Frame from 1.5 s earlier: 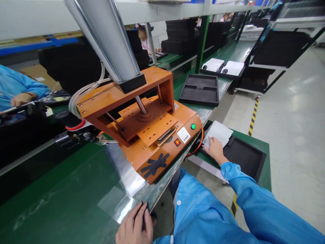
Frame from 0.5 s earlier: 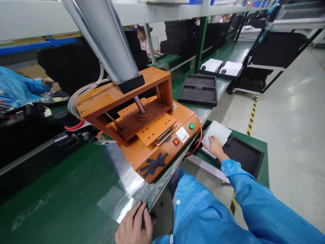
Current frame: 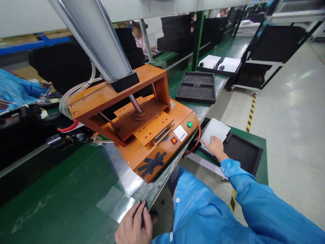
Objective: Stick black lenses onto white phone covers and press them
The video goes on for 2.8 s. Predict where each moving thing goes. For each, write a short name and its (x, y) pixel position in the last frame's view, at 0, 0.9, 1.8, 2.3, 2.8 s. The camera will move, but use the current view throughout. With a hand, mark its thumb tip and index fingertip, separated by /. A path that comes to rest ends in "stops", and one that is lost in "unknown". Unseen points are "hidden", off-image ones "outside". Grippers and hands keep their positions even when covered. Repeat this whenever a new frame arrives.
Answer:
right hand: (203, 141)/(212, 135) (202, 141)/(213, 135) (216, 141)/(225, 141) (213, 141)/(223, 140) unknown

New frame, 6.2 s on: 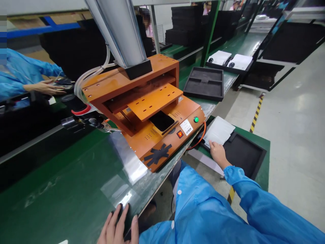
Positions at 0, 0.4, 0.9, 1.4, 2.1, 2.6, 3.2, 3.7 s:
right hand: (212, 147)/(210, 142) (212, 144)/(210, 141) (212, 146)/(209, 142) (206, 148)/(207, 139) (111, 193)/(109, 193) (109, 199)/(106, 199) (110, 198)/(104, 205) (101, 206)/(104, 206)

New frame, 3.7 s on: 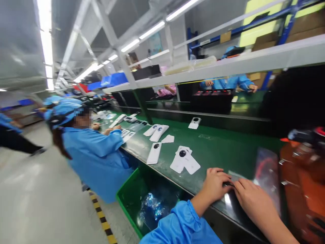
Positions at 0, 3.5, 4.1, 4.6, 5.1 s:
white phone cover with black lens: hidden (211, 181) (222, 197) stops
left hand: (233, 188)/(234, 186) (204, 179)/(207, 172) (226, 228)/(219, 202) stops
right hand: (238, 187)/(234, 188) (251, 205)/(251, 211) (225, 180)/(223, 182) (220, 180)/(219, 183) (222, 181)/(221, 183)

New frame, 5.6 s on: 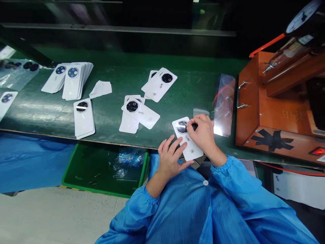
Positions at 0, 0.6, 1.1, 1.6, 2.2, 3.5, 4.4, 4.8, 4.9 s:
white phone cover with black lens: (187, 138) (191, 143) outside outside outside outside hidden hidden hidden
left hand: (193, 161)/(186, 144) (185, 155)/(195, 149) (239, 146)/(253, 141) (192, 134)/(192, 132) (201, 138)/(202, 136) (199, 112)/(201, 109) (197, 119)/(197, 118) (203, 124)/(203, 115) (207, 127)/(204, 113)
right hand: (189, 124)/(188, 126) (202, 168)/(196, 156) outside outside outside/(322, 120) (264, 173)/(271, 172) (203, 120)/(201, 119) (209, 122)/(208, 122) (219, 126)/(219, 125)

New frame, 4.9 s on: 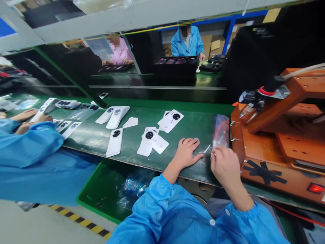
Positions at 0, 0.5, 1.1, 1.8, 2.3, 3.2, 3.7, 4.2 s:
white phone cover with black lens: (157, 141) (158, 141) (186, 162) (194, 167) (193, 167) (193, 168) (201, 174) (259, 207)
left hand: (204, 155)/(202, 143) (158, 137)/(145, 130) (183, 154)/(176, 141) (194, 189)/(189, 168) (194, 188)/(189, 168) (195, 190)/(189, 168) (198, 180)/(204, 178) (251, 203)/(258, 206)
right hand: (212, 154)/(212, 153) (213, 166)/(215, 165) (211, 152)/(211, 155) (195, 152)/(195, 156) (197, 150)/(197, 155) (199, 152)/(199, 151) (212, 190)/(207, 182) (288, 232)/(278, 220)

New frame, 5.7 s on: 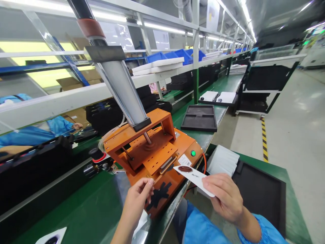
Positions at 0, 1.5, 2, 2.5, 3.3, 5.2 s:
white phone cover with black lens: hidden hidden hidden hidden (168, 239) (251, 167)
white phone cover with black lens: (195, 179) (195, 172) (180, 167) (162, 156) (158, 158) hidden
left hand: (153, 180)/(154, 187) (157, 179)/(158, 185) (155, 153)/(157, 153) unknown
right hand: (212, 191)/(205, 186) (210, 184)/(202, 182) (194, 177)/(185, 177) (173, 162)/(165, 162) (165, 163)/(158, 160) (259, 168)/(256, 165)

